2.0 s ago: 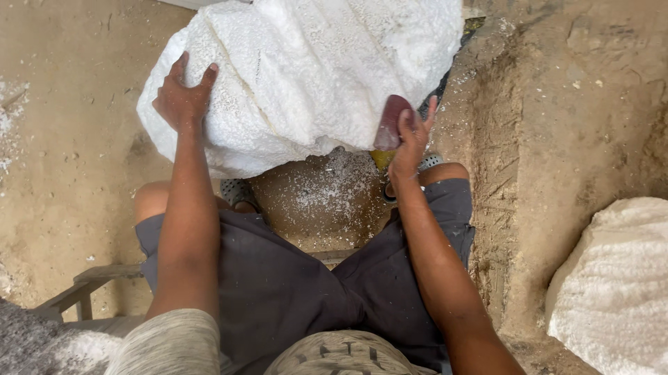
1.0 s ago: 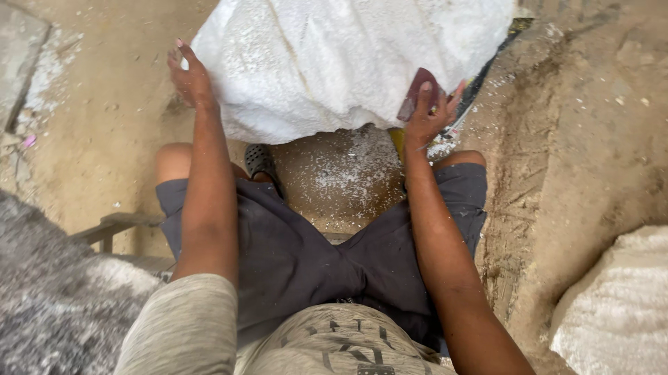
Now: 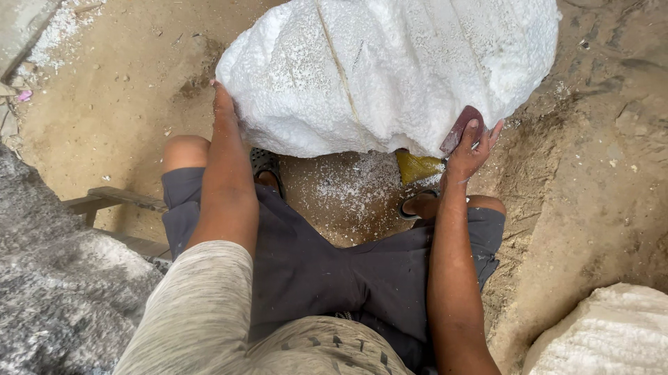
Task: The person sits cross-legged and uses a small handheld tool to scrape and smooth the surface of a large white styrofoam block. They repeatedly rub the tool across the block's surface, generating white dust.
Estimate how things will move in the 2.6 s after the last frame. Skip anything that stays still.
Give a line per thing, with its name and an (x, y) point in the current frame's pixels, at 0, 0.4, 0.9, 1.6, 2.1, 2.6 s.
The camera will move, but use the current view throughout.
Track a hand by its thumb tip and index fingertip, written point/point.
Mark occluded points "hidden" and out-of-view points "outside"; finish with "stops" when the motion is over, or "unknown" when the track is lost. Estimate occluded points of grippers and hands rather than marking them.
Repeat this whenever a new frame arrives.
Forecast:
large white styrofoam block: (388, 71) (394, 62) (347, 49) (332, 59) (347, 81) (353, 89)
dark red sandpaper piece: (462, 128) (474, 132) (462, 142) (459, 177) (459, 159) (461, 170)
left hand: (213, 58)/(224, 92) (209, 51)/(230, 82) (147, 1)/(162, 20) outside (216, 2)/outside outside
right hand: (476, 123)/(477, 118) (492, 127)/(498, 121) (478, 139)/(470, 132) (480, 169)/(474, 163) (461, 155)/(469, 147) (465, 163)/(476, 158)

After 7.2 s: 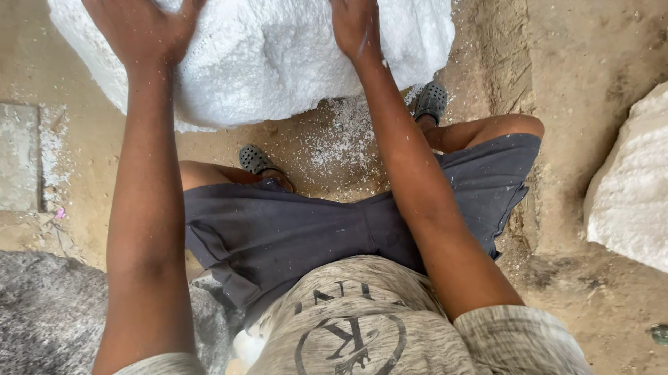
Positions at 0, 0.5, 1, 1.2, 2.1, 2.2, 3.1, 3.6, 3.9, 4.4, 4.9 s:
large white styrofoam block: hidden hidden (265, 49) (266, 37) (263, 30) (272, 35) (272, 27) (270, 19) (268, 8) (279, 6) (272, 15)
dark red sandpaper piece: hidden hidden hidden (324, 18) (321, 28) (330, 31) (330, 30) (345, 33) (376, 65) (361, 70) (374, 23)
right hand: outside (334, 6)/(331, 1) (307, 9)/(312, 9) (323, 25)/(317, 6) (322, 36)/(316, 20) (326, 40)/(321, 20) (332, 44)/(322, 28) (343, 53)/(338, 31) (382, 63)/(384, 44) (361, 77)/(352, 47) (372, 21)/outside

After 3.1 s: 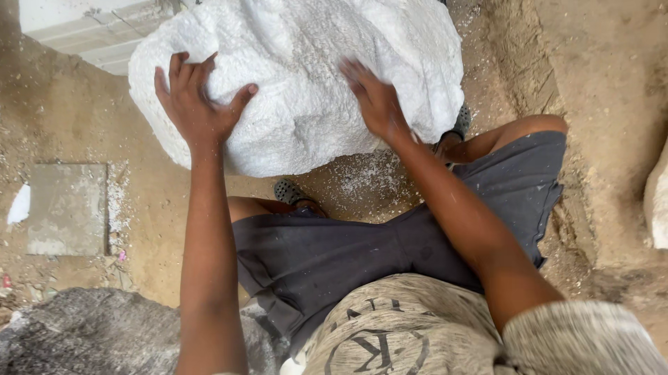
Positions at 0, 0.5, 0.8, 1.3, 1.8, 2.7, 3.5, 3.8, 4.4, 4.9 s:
large white styrofoam block: (297, 75) (296, 68) (293, 59) (302, 56) (297, 65) (294, 84) (298, 93) (296, 89) (296, 89) (314, 66)
dark red sandpaper piece: (349, 69) (363, 69) (394, 93) (381, 100) (388, 57) (398, 49) (369, 77) (366, 70) (440, 79) (466, 90)
left hand: (261, 89)/(216, 63) (247, 44)/(200, 38) (243, 20)/(192, 20) (262, 22)/(210, 21) (268, 31)/(219, 19) (276, 81)/(234, 50) (299, 100)/(256, 66) (293, 95)/(251, 58) (289, 94)/(249, 53) (313, 72)/(269, 30)
right hand: (351, 81)/(341, 68) (362, 87)/(356, 69) (400, 91)/(400, 73) (381, 106)/(370, 81) (385, 56)/(384, 31) (400, 64)/(392, 52) (366, 77)/(360, 63) (370, 78)/(361, 64) (443, 75)/(442, 61) (486, 77)/(474, 80)

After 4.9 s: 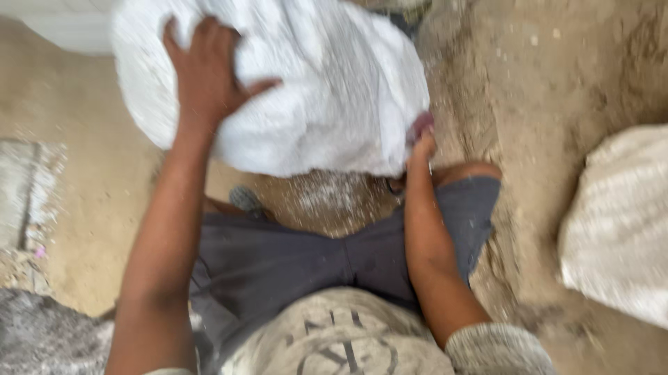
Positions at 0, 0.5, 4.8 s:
large white styrofoam block: (280, 83) (281, 76) (188, 116)
dark red sandpaper piece: (421, 127) (412, 126) (271, 132)
left hand: (279, 89)/(239, 43) (281, 76)/(239, 26) (165, 42)/(141, 52)
right hand: (438, 118)/(428, 119) (418, 119)/(416, 113) (264, 127)/(266, 104)

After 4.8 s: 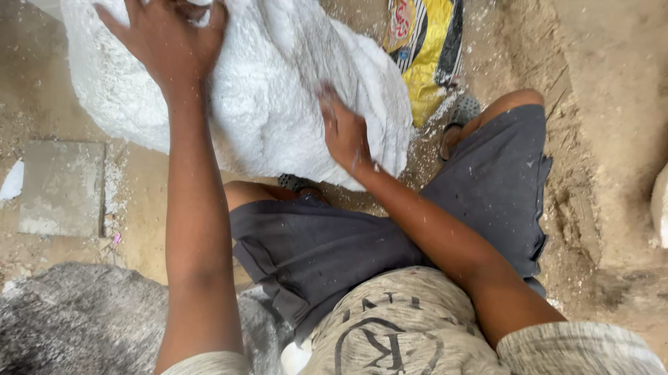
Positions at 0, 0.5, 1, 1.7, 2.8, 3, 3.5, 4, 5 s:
large white styrofoam block: (245, 83) (244, 83) (244, 85) (241, 86) (240, 83) (234, 84) (226, 88) (231, 89) (231, 100)
dark red sandpaper piece: (326, 96) (319, 77) (316, 81) (302, 52) (297, 58) (293, 55) (294, 40) (288, 48) (284, 49)
left hand: (219, 2)/(196, 16) (219, 10)/(200, 19) (210, 16)/(194, 28) (206, 24)/(192, 39) (193, 23)/(182, 36) (193, 31)/(183, 45) (172, 41)/(164, 56) (197, 37)/(189, 47) (188, 46)/(181, 53)
right hand: (319, 90)/(319, 65) (319, 87)/(318, 66) (316, 93)/(312, 72) (301, 69)/(303, 69) (297, 69)/(295, 59) (290, 59)/(285, 43) (315, 36)/(303, 25) (288, 52)/(290, 51) (280, 54)/(286, 39)

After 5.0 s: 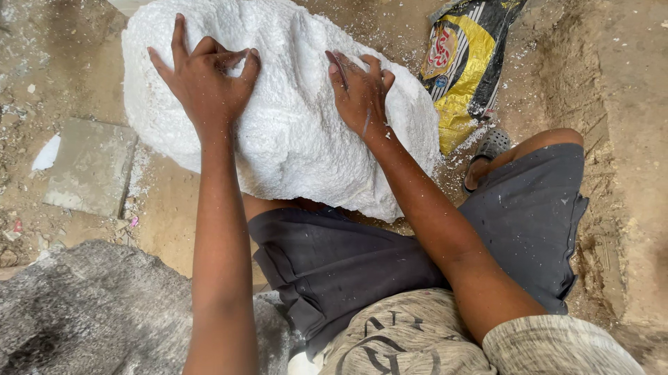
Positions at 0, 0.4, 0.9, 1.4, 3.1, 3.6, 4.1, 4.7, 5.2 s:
large white styrofoam block: (280, 109) (282, 113) (284, 103) (284, 103) (291, 93) (293, 91) stops
dark red sandpaper piece: (336, 68) (334, 36) (338, 64) (332, 59) (345, 97) (354, 70) (346, 56) (352, 102) (399, 114)
left hand: (251, 55)/(241, 61) (260, 61)/(251, 67) (259, 51)/(251, 59) (257, 49)/(248, 56) (261, 7)/(234, 22) unknown
right hand: (332, 72)/(338, 58) (334, 33)/(338, 45) (333, 57)/(340, 50) (330, 55)/(330, 66) (341, 97)/(341, 74) (348, 85)/(345, 60) (349, 90)/(349, 63) (348, 107)/(343, 78) (398, 128)/(393, 106)

